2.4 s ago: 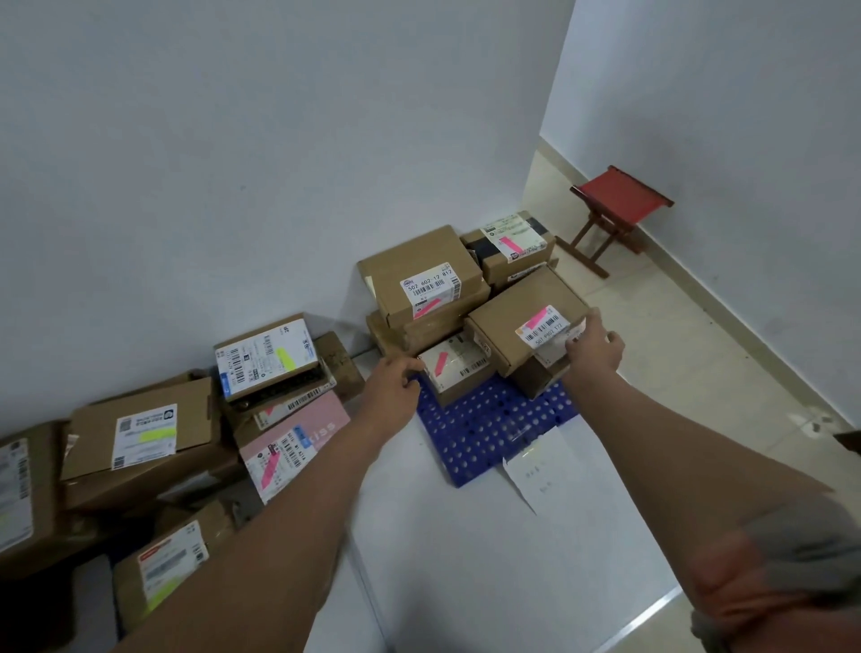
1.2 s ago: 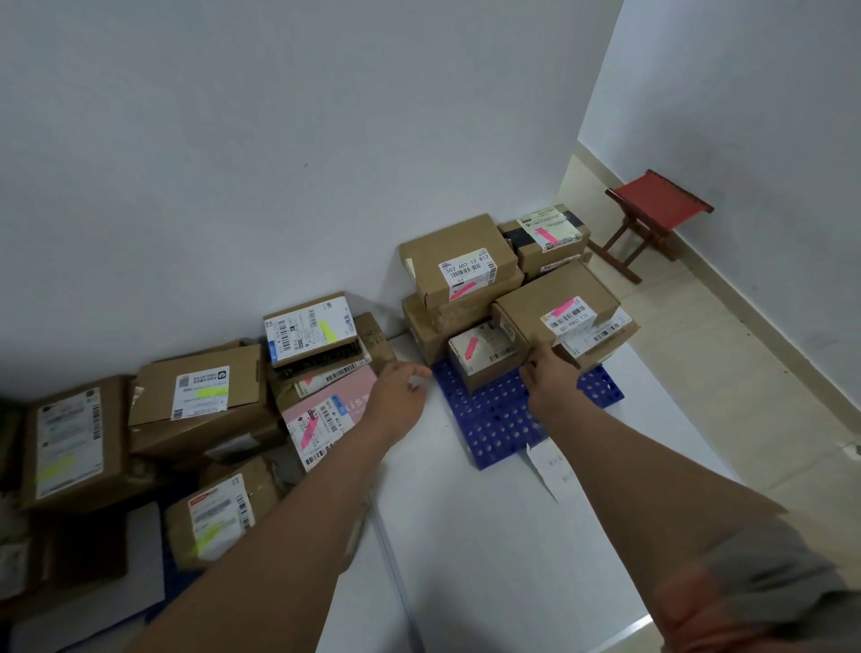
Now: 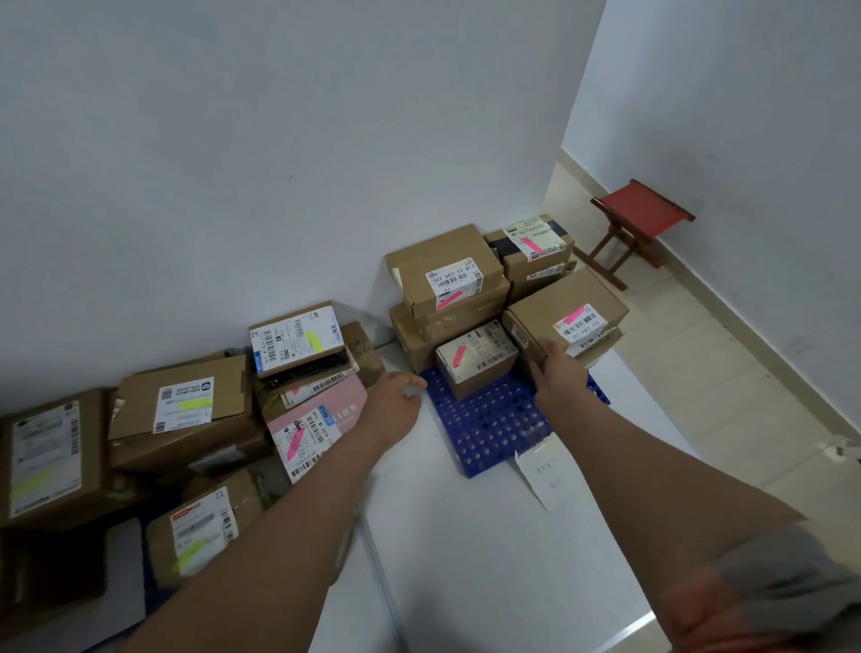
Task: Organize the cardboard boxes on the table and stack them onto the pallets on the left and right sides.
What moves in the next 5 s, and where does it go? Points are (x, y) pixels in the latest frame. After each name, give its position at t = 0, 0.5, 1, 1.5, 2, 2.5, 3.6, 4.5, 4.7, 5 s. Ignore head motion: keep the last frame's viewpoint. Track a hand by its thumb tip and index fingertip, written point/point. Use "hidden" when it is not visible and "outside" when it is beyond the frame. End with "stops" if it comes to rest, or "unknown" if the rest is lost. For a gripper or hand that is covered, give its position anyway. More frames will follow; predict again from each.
small taped box with red-topped label and yellow sticker: (204, 530) (204, 530) (213, 530) (208, 531) (215, 526) (202, 528) outside stops
left hand: (410, 393)/(424, 385) (390, 414)/(405, 405) (159, 536)/(173, 522) (143, 583)/(144, 572) (176, 546)/(176, 551) (160, 560)/(177, 556) outside outside outside (90, 452)/(92, 418)

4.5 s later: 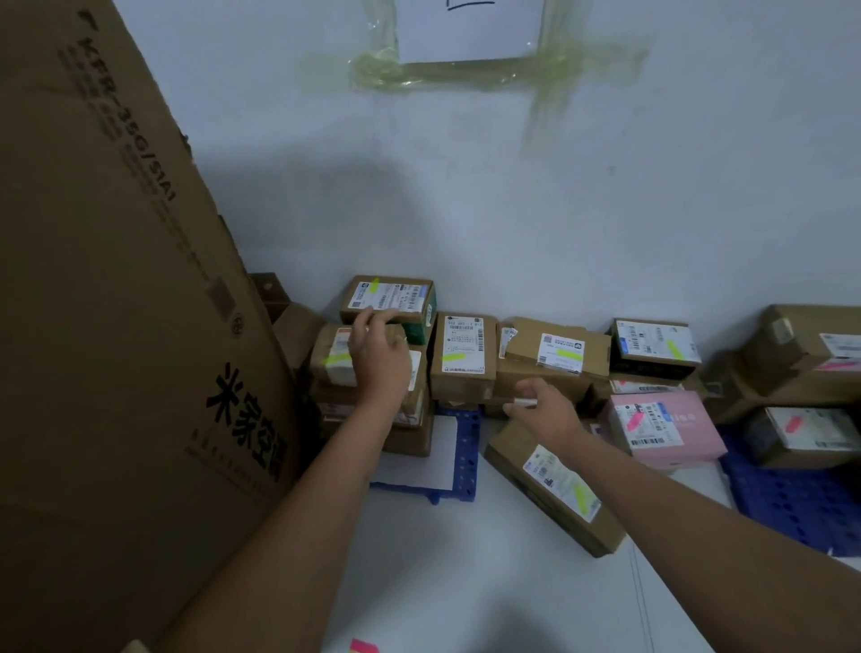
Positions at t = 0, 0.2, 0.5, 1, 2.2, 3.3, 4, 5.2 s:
flat brown box with square label and yellow sticker: (557, 349) (557, 349) (558, 346) (551, 354) (516, 401) (463, 346) stops
left hand: (394, 338)/(399, 311) (473, 336)/(478, 313) (526, 351)/(524, 331) (518, 340)/(504, 329) (453, 383)/(465, 398) (458, 376)/(469, 386) (529, 429)/(532, 435) (633, 348)/(621, 319)
right hand: (505, 405)/(518, 384) (558, 394)/(569, 378) (608, 380)/(618, 370) (600, 367)/(611, 366) (559, 349)/(553, 358) (567, 368)/(561, 381) (641, 409)/(627, 415) (690, 359)/(691, 342)

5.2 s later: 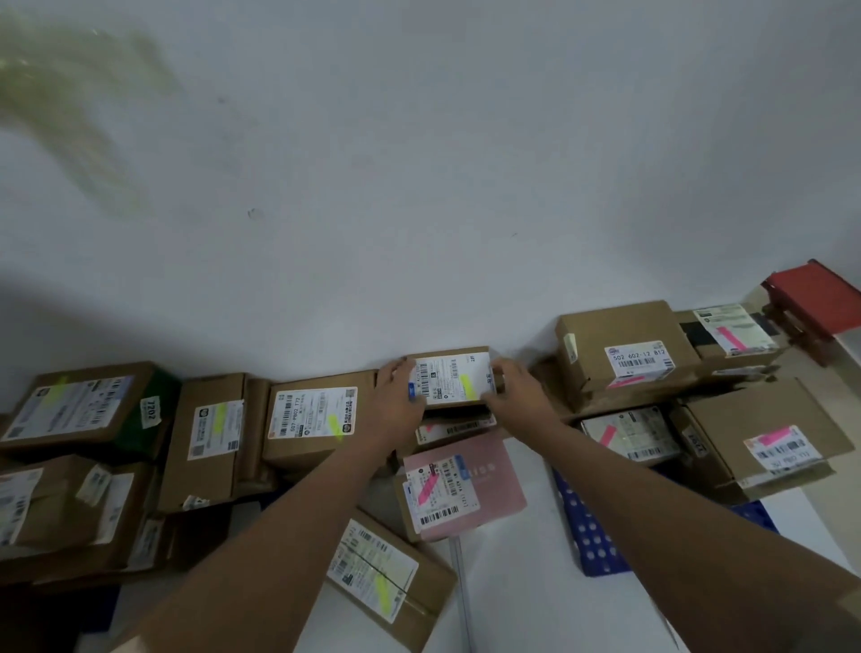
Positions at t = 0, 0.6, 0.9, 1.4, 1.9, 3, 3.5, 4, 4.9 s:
black-sided box with yellow sticker: (452, 378) (454, 386) (414, 375) (200, 415) (1, 367) (28, 385) stops
long brown box with yellow sticker: (381, 574) (381, 574) (381, 574) (381, 574) (381, 574) (381, 574) (363, 563) (375, 557) outside
left hand: (421, 394)/(411, 356) (444, 425)/(425, 353) (412, 422)/(369, 355) (205, 466)/(117, 409) (1, 433)/outside (106, 471)/(127, 420) (242, 615)/(265, 594) outside outside/(233, 618)
right hand: (486, 394)/(490, 368) (486, 388)/(496, 373) (473, 369)/(478, 364) (294, 424)/(307, 416) (201, 426)/(230, 406) (283, 476)/(300, 461) (352, 588)/(379, 541) (346, 611)/(373, 535) outside/(246, 644)

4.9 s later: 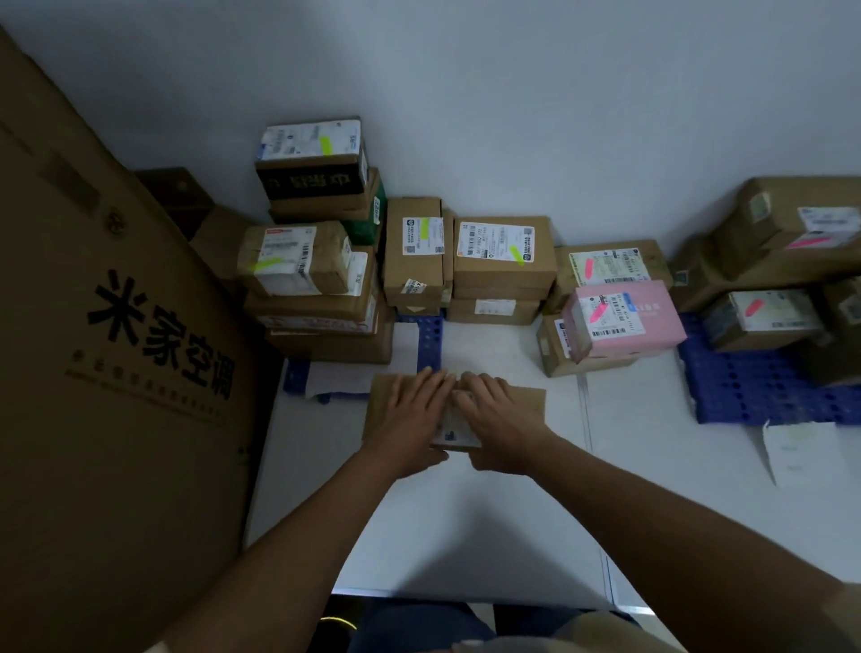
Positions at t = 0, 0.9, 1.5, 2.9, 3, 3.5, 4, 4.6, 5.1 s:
long brown box with yellow sticker: (455, 413) (341, 382) stops
pink box: (624, 319) (624, 319) (624, 319) (624, 319) (624, 319) (625, 316) (731, 355) (798, 388) (809, 371)
left hand: (450, 448)/(448, 370) (325, 407)/(339, 356) (328, 403)/(336, 356) (534, 345)/(557, 308) (541, 339)/(562, 302) (550, 341)/(560, 303) (598, 353)/(611, 319) (670, 383)/(682, 354) (670, 392)/(679, 364)
right hand: (469, 455)/(453, 391) (398, 419)/(423, 386) (406, 415)/(429, 386) (664, 342)/(680, 351) (669, 330)/(681, 349) (666, 327)/(651, 339) (767, 376)/(746, 391) (842, 400)/(815, 424) (818, 390)/(800, 402)

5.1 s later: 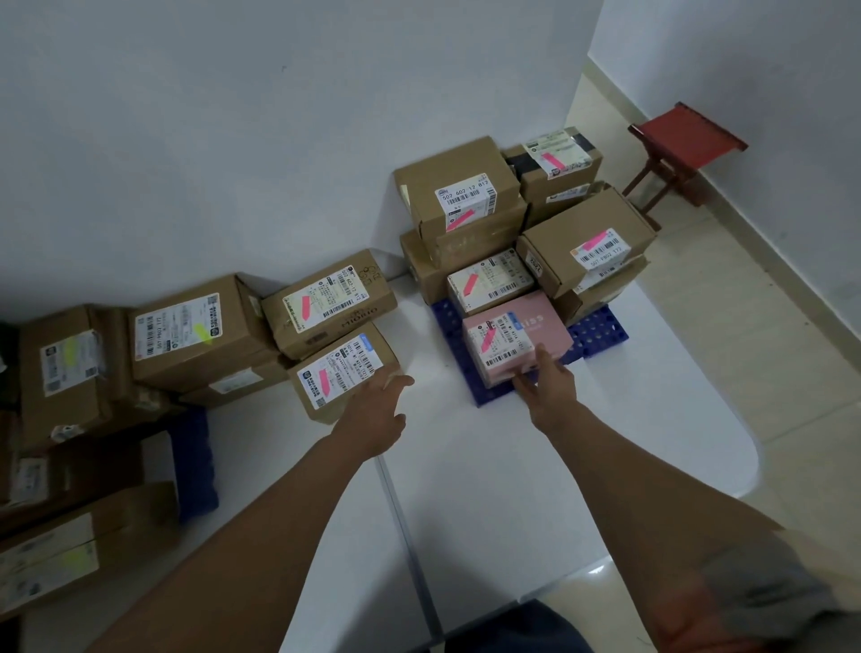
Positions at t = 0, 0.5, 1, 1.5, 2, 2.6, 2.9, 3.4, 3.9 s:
pink box: (517, 337) (495, 345) stops
brown box with blue-marked label and pink sticker: (343, 370) (343, 370) (357, 367) (361, 370) (334, 396) (346, 406) (373, 395) (496, 314) (516, 289)
left hand: (405, 412)/(410, 376) (348, 449)/(352, 413) (262, 482)/(264, 443) (288, 434)/(284, 401) (273, 443)/(266, 408) (263, 469)/(258, 434) (297, 453)/(294, 416) (364, 389)/(367, 347) (397, 352)/(398, 313)
right hand: (535, 349)/(537, 358) (441, 403)/(467, 408) (333, 398)/(360, 363) (348, 389)/(364, 346) (317, 418)/(332, 361) (337, 450)/(349, 392) (353, 450)/(387, 388) (472, 365)/(534, 328) (494, 328)/(550, 293)

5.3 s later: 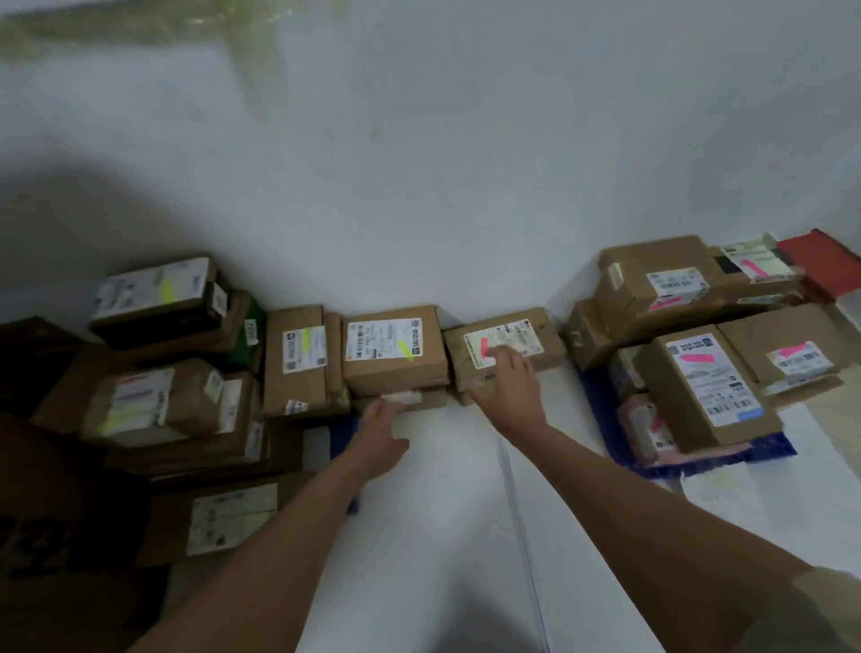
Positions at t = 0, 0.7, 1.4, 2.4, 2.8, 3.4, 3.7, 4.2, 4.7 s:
wide brown box with large label and yellow sticker: (394, 349) (395, 348) (394, 346) (399, 347) (407, 350) (432, 399) (417, 473) (323, 518) (242, 515)
left hand: (407, 439)/(402, 405) (361, 455)/(353, 428) (355, 462)/(347, 433) (416, 374)/(410, 314) (414, 379)/(420, 317) (449, 436)/(435, 359) (431, 514)/(418, 429) (196, 547)/(209, 545) (188, 574)/(199, 571)
right hand: (466, 386)/(487, 353) (433, 348)/(432, 368) (435, 339)/(427, 362) (460, 348)/(471, 359) (468, 353)/(476, 367) (492, 364)/(482, 387) (455, 460)/(470, 462) (366, 516)/(374, 515) (266, 535)/(305, 520)

